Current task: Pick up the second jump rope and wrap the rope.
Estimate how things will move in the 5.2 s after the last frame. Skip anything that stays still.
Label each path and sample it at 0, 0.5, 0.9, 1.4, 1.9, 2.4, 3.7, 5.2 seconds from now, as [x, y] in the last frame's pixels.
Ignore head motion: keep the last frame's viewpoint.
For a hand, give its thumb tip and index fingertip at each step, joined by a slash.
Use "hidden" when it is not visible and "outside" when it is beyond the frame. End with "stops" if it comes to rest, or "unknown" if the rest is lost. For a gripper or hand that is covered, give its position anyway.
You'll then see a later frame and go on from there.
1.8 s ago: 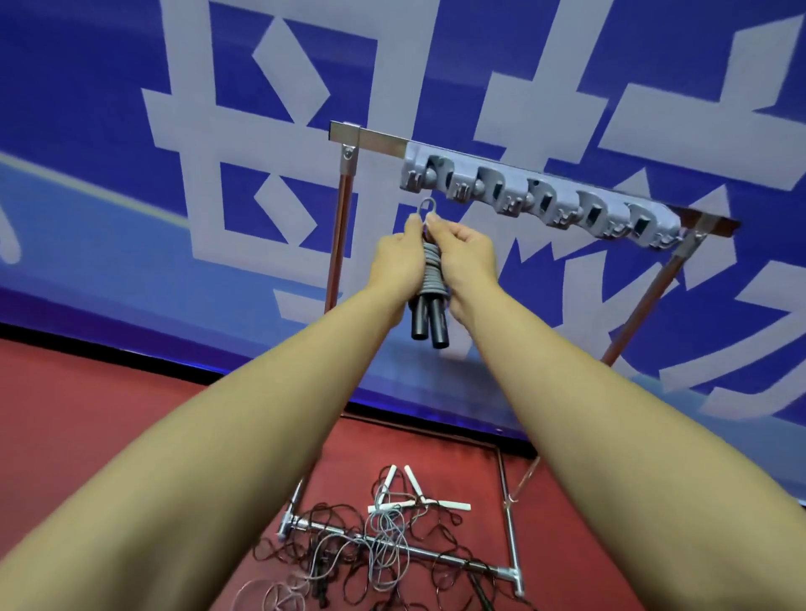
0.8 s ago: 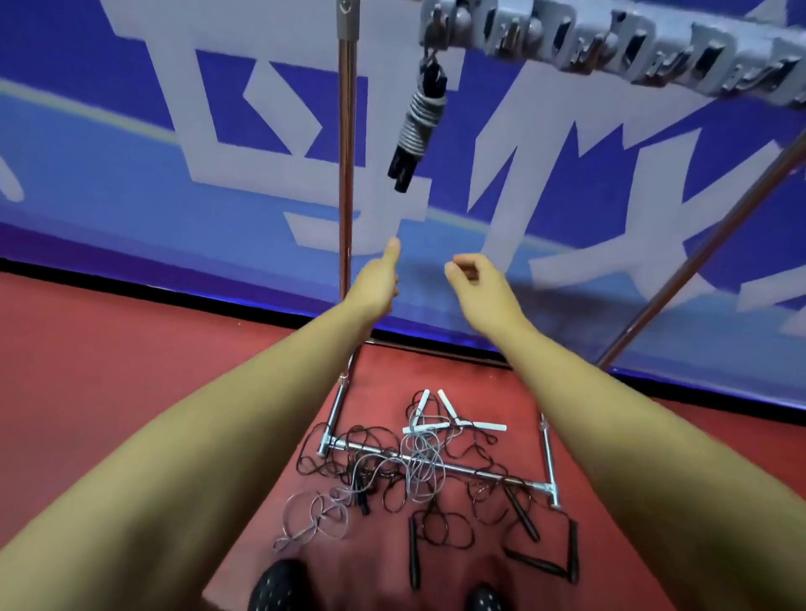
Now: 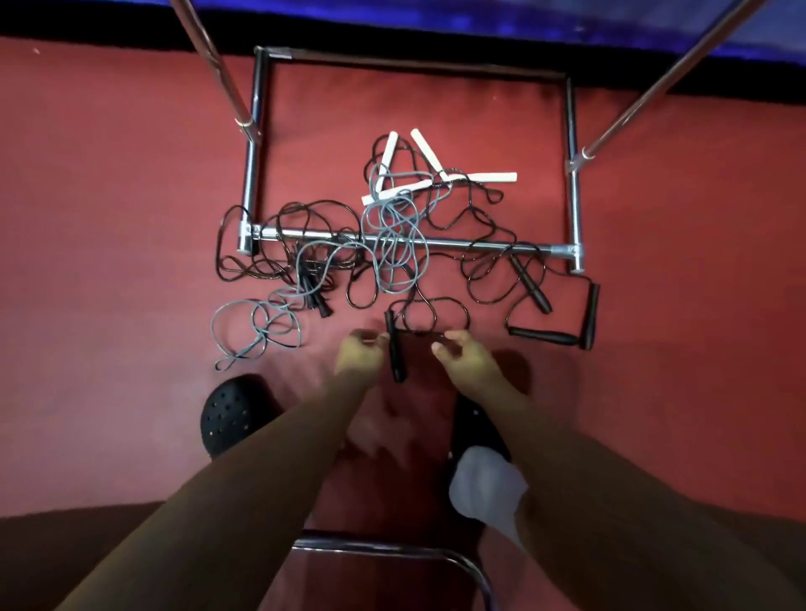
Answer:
black jump rope with black handles: [569, 328] [569, 328] [574, 321] [536, 343] [502, 336] [658, 211] hidden hidden
left hand: [390, 338]/[380, 348] [410, 346]/[391, 345] [423, 322]/[408, 329] [481, 343]/[471, 351] [493, 324]/[494, 333] [535, 134]/[563, 190] unknown
right hand: [433, 349]/[444, 340] [497, 339]/[504, 336] [545, 315]/[559, 320] [515, 352]/[532, 354] [494, 354]/[494, 359] [737, 225]/[744, 224] unknown

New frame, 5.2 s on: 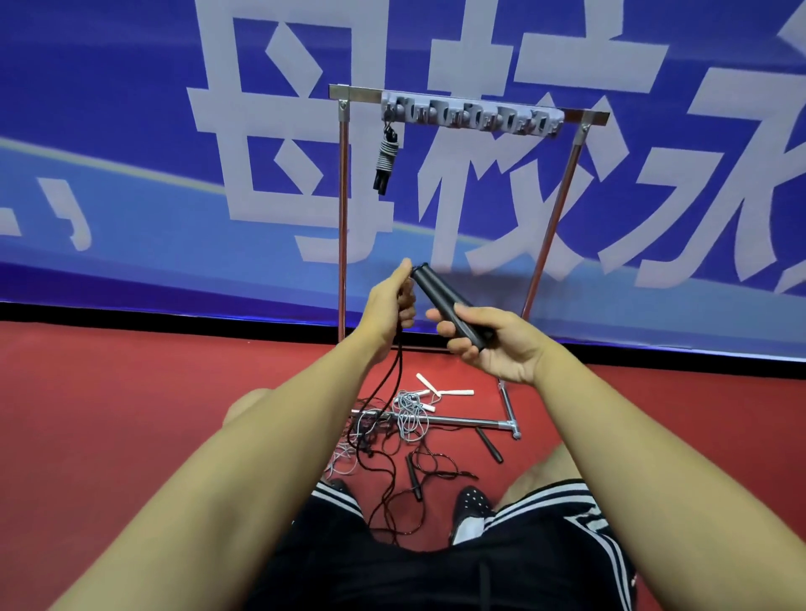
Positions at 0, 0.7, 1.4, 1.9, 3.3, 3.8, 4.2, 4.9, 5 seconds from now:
black jump rope with black handles: [448, 306] [493, 257] [497, 320] [447, 405] [427, 325] [431, 321] [436, 308] [427, 308] [421, 314]
left hand: [411, 265]/[404, 295] [437, 340]/[445, 361] [459, 364]/[451, 357] [456, 369]/[443, 372] [422, 337]/[427, 341] [429, 327]/[427, 350] [431, 326]/[439, 341] [430, 322]/[440, 335] [426, 329]/[439, 338]
right hand: [452, 313]/[424, 321] [484, 260]/[470, 257] [495, 341]/[495, 335] [450, 421]/[462, 419] [437, 326]/[434, 323] [444, 319]/[446, 315] [454, 308]/[452, 301] [451, 319]/[446, 303] [443, 328]/[440, 309]

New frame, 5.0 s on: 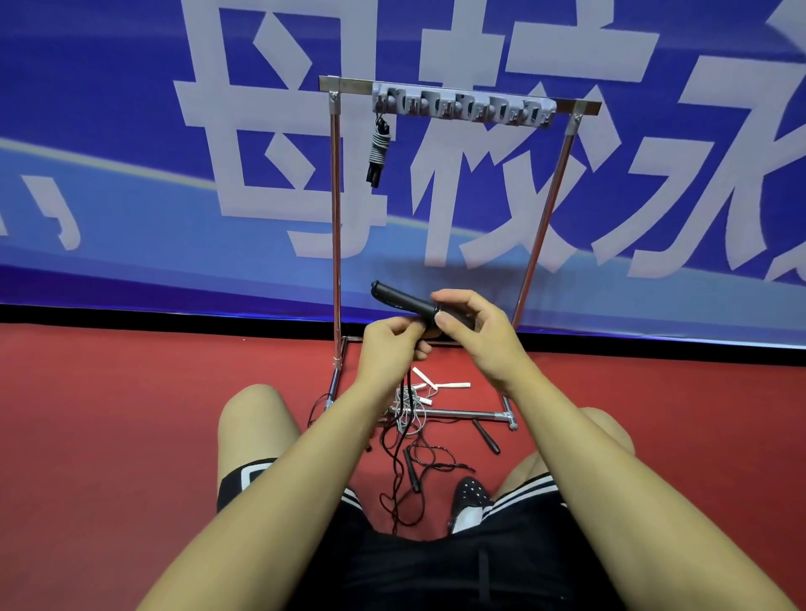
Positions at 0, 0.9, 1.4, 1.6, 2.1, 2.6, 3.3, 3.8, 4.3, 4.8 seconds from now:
black jump rope with black handles: [416, 306] [447, 345] [439, 356] [454, 369] [453, 399] [431, 433] [432, 436] [430, 438] [425, 439] [426, 445]
left hand: [421, 320]/[434, 329] [450, 348]/[454, 360] [434, 363]/[427, 406] [418, 396]/[417, 426] [415, 411]/[415, 442] [408, 442]/[419, 464] [419, 447]/[422, 475] [412, 441]/[412, 473] [405, 452]/[412, 455] [415, 450]/[413, 480]
right hand: [438, 319]/[435, 300] [437, 381]/[424, 350] [428, 390]/[427, 367] [442, 396]/[444, 379] [431, 417]/[440, 411] [422, 444]/[420, 437] [420, 463]/[423, 448] [426, 453]/[417, 443] [415, 462]/[424, 435] [417, 476]/[432, 453]

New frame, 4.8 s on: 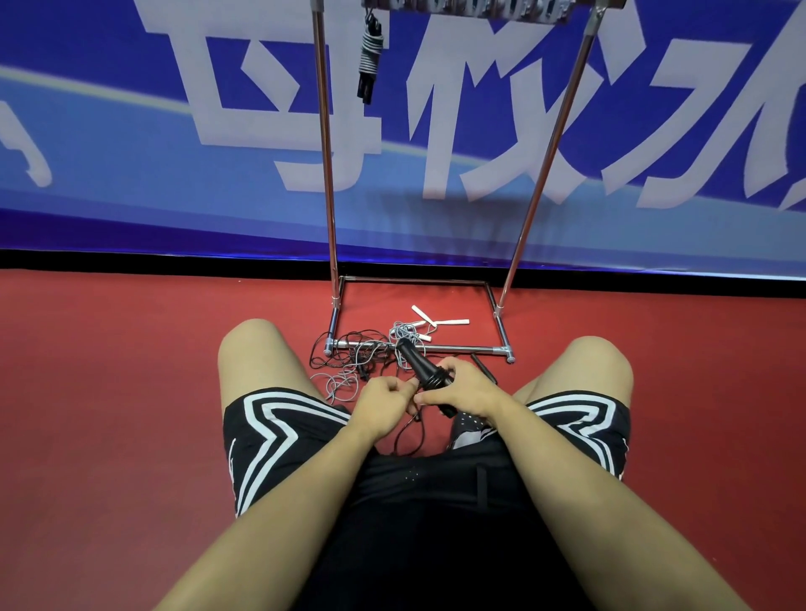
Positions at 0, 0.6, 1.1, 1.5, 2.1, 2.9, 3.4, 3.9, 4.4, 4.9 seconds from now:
left hand: [416, 378]/[414, 406] [414, 367]/[403, 405] [405, 368]/[411, 386] [414, 356]/[417, 392] [426, 369]/[419, 391] [403, 374]/[416, 387] [418, 365]/[421, 392] [423, 374]/[429, 388] [411, 373]/[416, 386] [408, 367]/[411, 388]
right hand: [418, 402]/[433, 381] [417, 364]/[414, 379] [423, 365]/[415, 365] [415, 382]/[418, 359] [418, 393]/[416, 380] [428, 360]/[415, 367] [416, 384]/[425, 360] [418, 392]/[420, 386] [415, 399]/[414, 383] [427, 352]/[415, 374]

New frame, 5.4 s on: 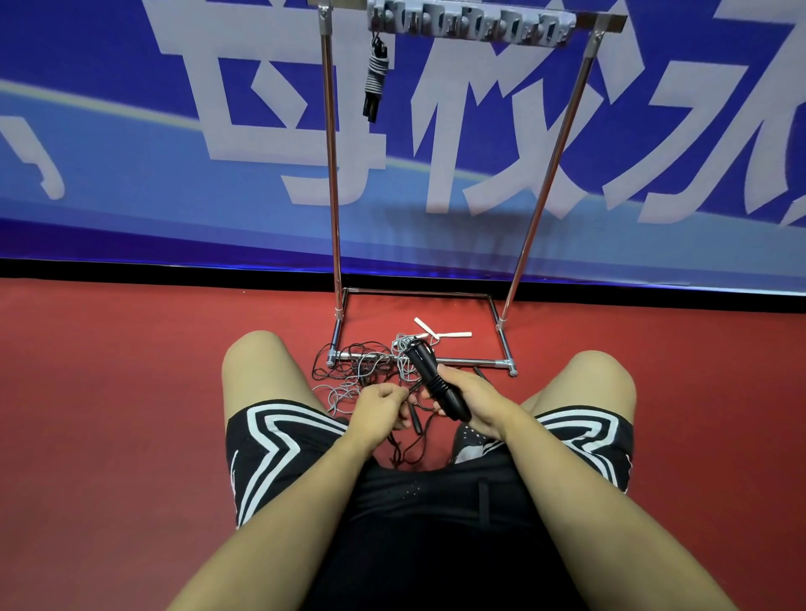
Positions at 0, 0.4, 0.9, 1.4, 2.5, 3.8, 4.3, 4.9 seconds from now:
left hand: [402, 389]/[414, 406] [406, 387]/[421, 403] [407, 382]/[426, 411] [409, 384]/[428, 403] [413, 378]/[420, 405] [399, 396]/[419, 392] [407, 400]/[428, 388] [415, 398]/[413, 407]
right hand: [435, 369]/[423, 382] [426, 382]/[422, 384] [417, 410]/[429, 386] [421, 393]/[422, 386] [416, 389]/[425, 386] [423, 385]/[415, 387] [417, 411]/[433, 388] [422, 411]/[426, 398]

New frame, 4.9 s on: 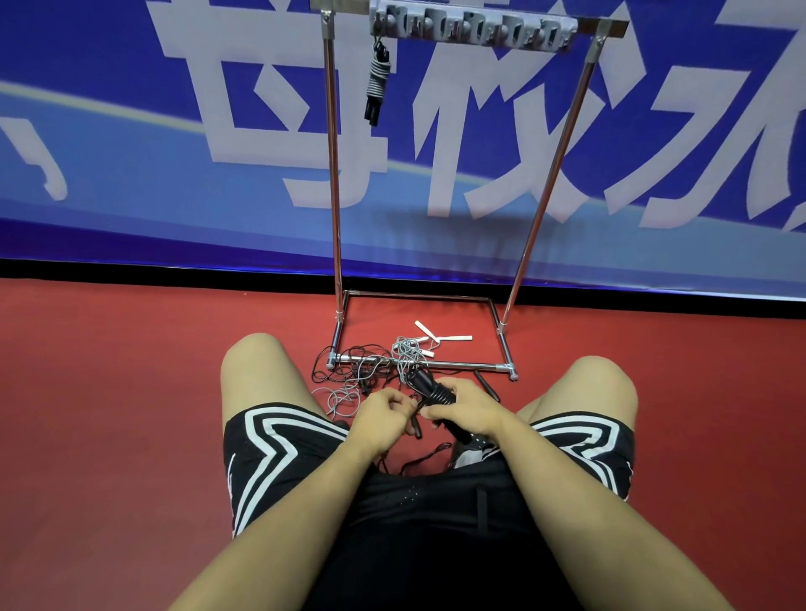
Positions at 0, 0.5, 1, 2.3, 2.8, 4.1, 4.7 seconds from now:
left hand: [414, 402]/[412, 411] [417, 387]/[420, 417] [407, 397]/[420, 407] [411, 405]/[425, 415] [397, 402]/[419, 392] [393, 368]/[396, 408] [395, 370]/[408, 417]
right hand: [421, 415]/[425, 402] [426, 398]/[422, 382] [429, 371]/[423, 393] [416, 407]/[425, 399] [421, 407]/[421, 399] [433, 382]/[421, 389] [416, 403]/[426, 389]

